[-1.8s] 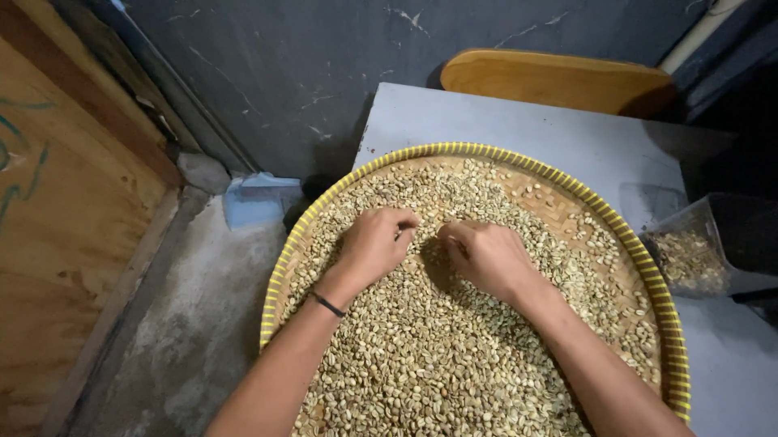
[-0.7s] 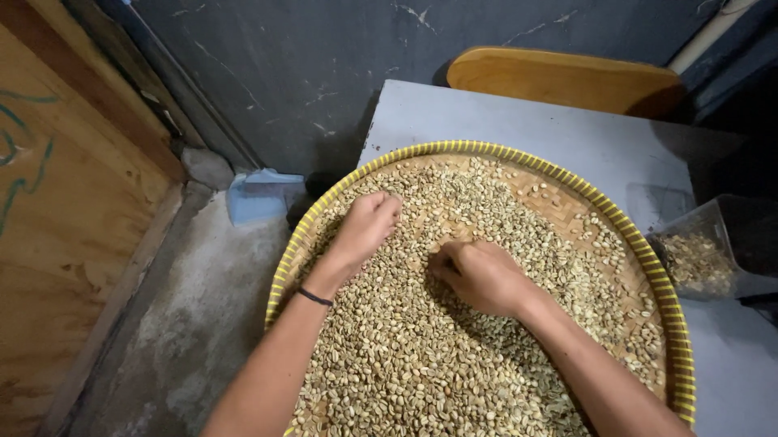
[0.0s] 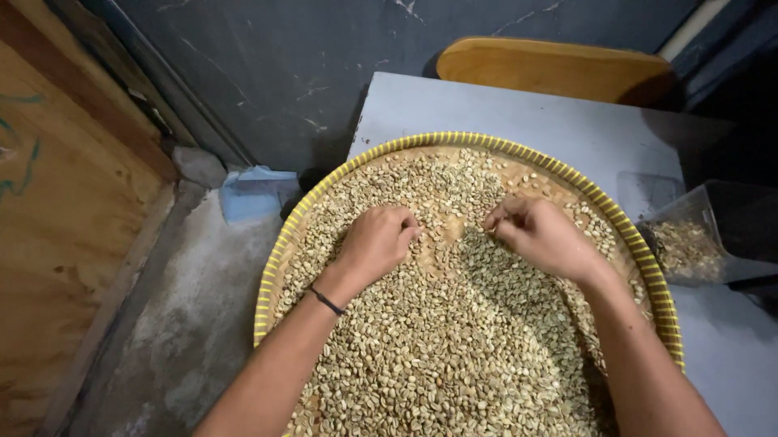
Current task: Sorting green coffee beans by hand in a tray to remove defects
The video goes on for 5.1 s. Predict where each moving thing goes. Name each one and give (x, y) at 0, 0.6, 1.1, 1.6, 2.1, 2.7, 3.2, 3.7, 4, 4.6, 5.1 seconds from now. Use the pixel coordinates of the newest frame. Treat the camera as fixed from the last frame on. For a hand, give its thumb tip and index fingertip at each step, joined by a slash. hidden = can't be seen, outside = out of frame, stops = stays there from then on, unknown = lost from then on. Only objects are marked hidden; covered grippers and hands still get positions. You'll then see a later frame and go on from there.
left hand: (411, 237)/(412, 240) (419, 214)/(424, 231) (423, 246)/(426, 252) (439, 266)/(448, 267) (438, 270)/(432, 271) (426, 219)/(429, 226) (413, 224)/(413, 238) (384, 287)/(397, 284) (391, 279)/(393, 279) (381, 270)/(392, 266) (376, 272)/(392, 263)
right hand: (500, 232)/(486, 239) (480, 252)/(474, 245) (476, 256)/(480, 256) (494, 232)/(483, 232) (476, 277)/(466, 268) (481, 247)/(480, 250) (453, 280)/(450, 281) (442, 270)/(440, 263) (447, 270)/(441, 261) (449, 266)/(445, 259) (458, 257)/(453, 250)

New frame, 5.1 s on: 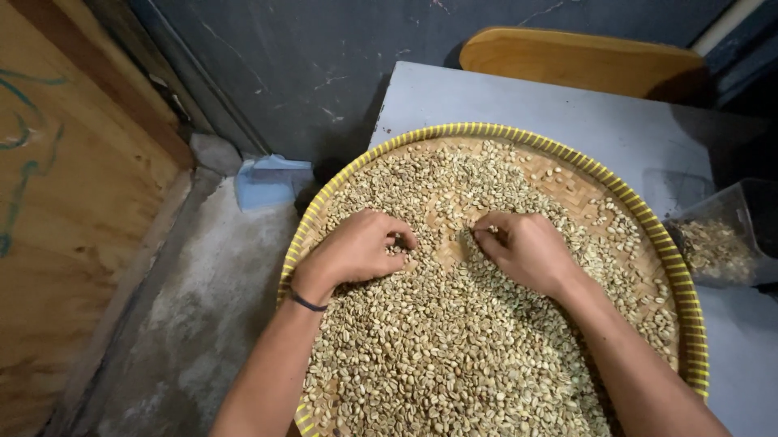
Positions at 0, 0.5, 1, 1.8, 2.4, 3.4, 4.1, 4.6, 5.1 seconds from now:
pile of green coffee beans: (464, 306) (464, 306) (464, 306) (464, 306) (394, 336) (436, 305) (476, 300) (474, 302) (470, 297)
left hand: (397, 261)/(413, 252) (405, 257)/(410, 256) (433, 218)/(439, 226) (524, 232)/(516, 180) (456, 336)/(444, 288) (505, 307)/(505, 256) (477, 239)/(479, 202) (462, 233)/(487, 218) (497, 229)/(502, 231)
right hand: (479, 249)/(473, 242) (484, 246)/(479, 239) (488, 211)/(482, 230) (491, 201)/(470, 226) (485, 206)/(525, 232) (523, 265)/(541, 224) (424, 325)/(427, 268) (515, 329)/(479, 311) (542, 222)/(536, 219)

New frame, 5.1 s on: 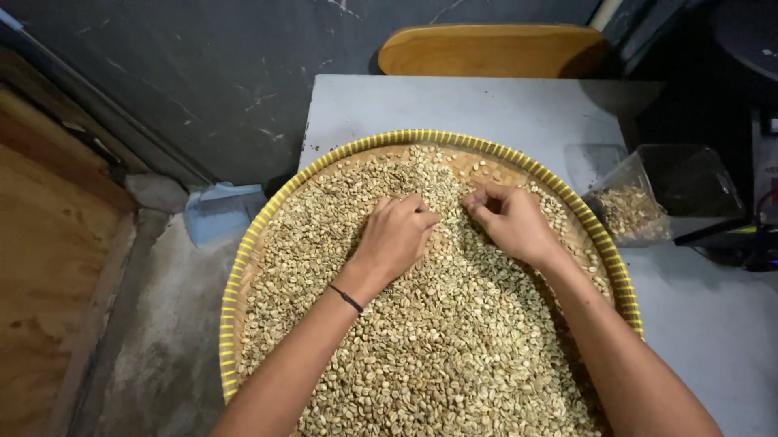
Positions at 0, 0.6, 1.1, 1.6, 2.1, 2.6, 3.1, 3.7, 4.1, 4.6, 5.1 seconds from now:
left hand: (428, 230)/(434, 231) (426, 228)/(421, 229) (430, 214)/(427, 214) (453, 228)/(458, 219) (431, 241)/(443, 238) (445, 235)/(452, 236) (443, 238)/(444, 238) (442, 244)/(452, 242) (445, 242)/(450, 244) (435, 214)/(442, 221) (454, 237)/(467, 234)
right hand: (468, 216)/(463, 214) (452, 244)/(446, 240) (490, 219)/(488, 214) (495, 218)/(485, 209) (475, 235)/(465, 228) (467, 239)/(465, 235) (471, 238)/(464, 235) (468, 243)/(474, 240) (511, 203)/(516, 207) (496, 234)/(493, 230) (483, 247)/(488, 243)

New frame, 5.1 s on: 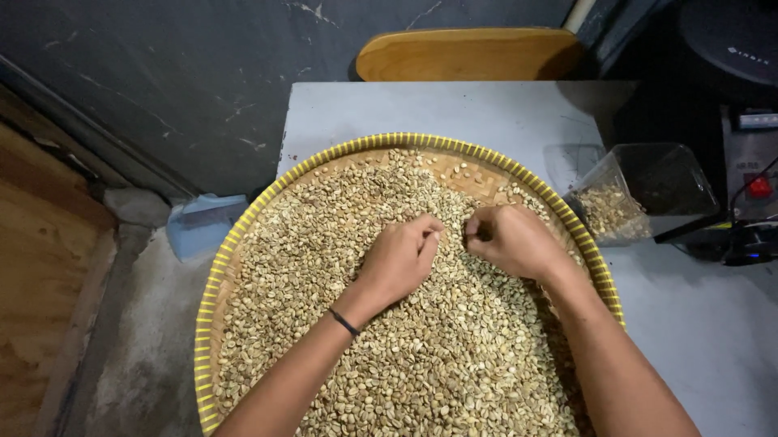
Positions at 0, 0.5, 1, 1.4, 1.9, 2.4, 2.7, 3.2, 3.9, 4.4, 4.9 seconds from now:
left hand: (434, 244)/(447, 240) (430, 255)/(431, 257) (436, 251)/(454, 244) (435, 247)/(444, 245) (439, 252)/(445, 252) (433, 256)/(429, 258) (430, 243)/(425, 252) (395, 224)/(398, 226) (406, 247)/(406, 250) (383, 207)/(394, 221) (390, 232)/(393, 228)
right hand: (464, 252)/(470, 247) (462, 233)/(463, 228) (493, 219)/(483, 232) (471, 245)/(468, 245) (482, 230)/(485, 227) (460, 253)/(453, 257) (456, 262)/(448, 261) (447, 267)/(449, 268) (446, 231)/(435, 219) (434, 235)/(433, 230) (467, 218)/(447, 224)

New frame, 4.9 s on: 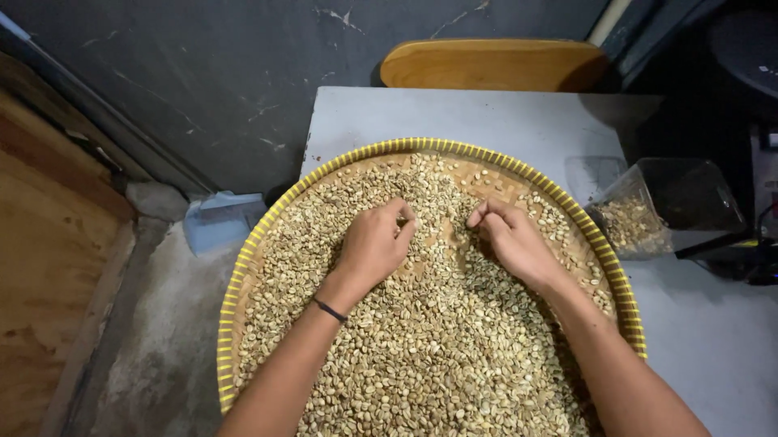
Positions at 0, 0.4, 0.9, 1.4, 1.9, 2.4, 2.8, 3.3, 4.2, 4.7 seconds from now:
left hand: (410, 236)/(413, 232) (421, 249)/(435, 249) (399, 235)/(406, 224) (405, 249)/(413, 241) (395, 239)/(408, 238) (408, 257)/(415, 257) (407, 260)/(407, 262) (392, 222)/(399, 225) (399, 253)/(406, 254) (407, 249)/(416, 250)
right hand: (487, 225)/(466, 230) (502, 210)/(490, 207) (461, 246)/(452, 245) (458, 222)/(451, 214) (444, 222)/(436, 217) (463, 212)/(460, 219) (440, 232)/(426, 231) (429, 246)/(424, 244) (431, 257)/(422, 254) (441, 246)/(434, 242)

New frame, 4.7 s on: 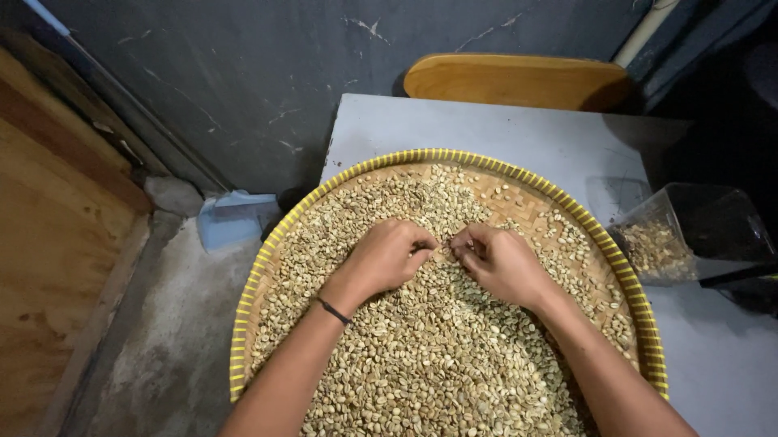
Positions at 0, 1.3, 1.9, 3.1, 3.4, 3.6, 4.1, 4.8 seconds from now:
left hand: (426, 259)/(435, 261) (413, 214)/(418, 218) (436, 246)/(443, 245) (409, 212)/(410, 222) (416, 251)/(426, 249) (421, 247)/(429, 245) (418, 256)/(417, 252) (406, 220)/(410, 229)
right hand: (460, 258)/(452, 253) (454, 251)/(448, 242) (485, 218)/(483, 224) (459, 244)/(459, 242) (491, 216)/(495, 221) (488, 215)/(490, 214) (463, 240)/(455, 233) (457, 244)/(452, 238)

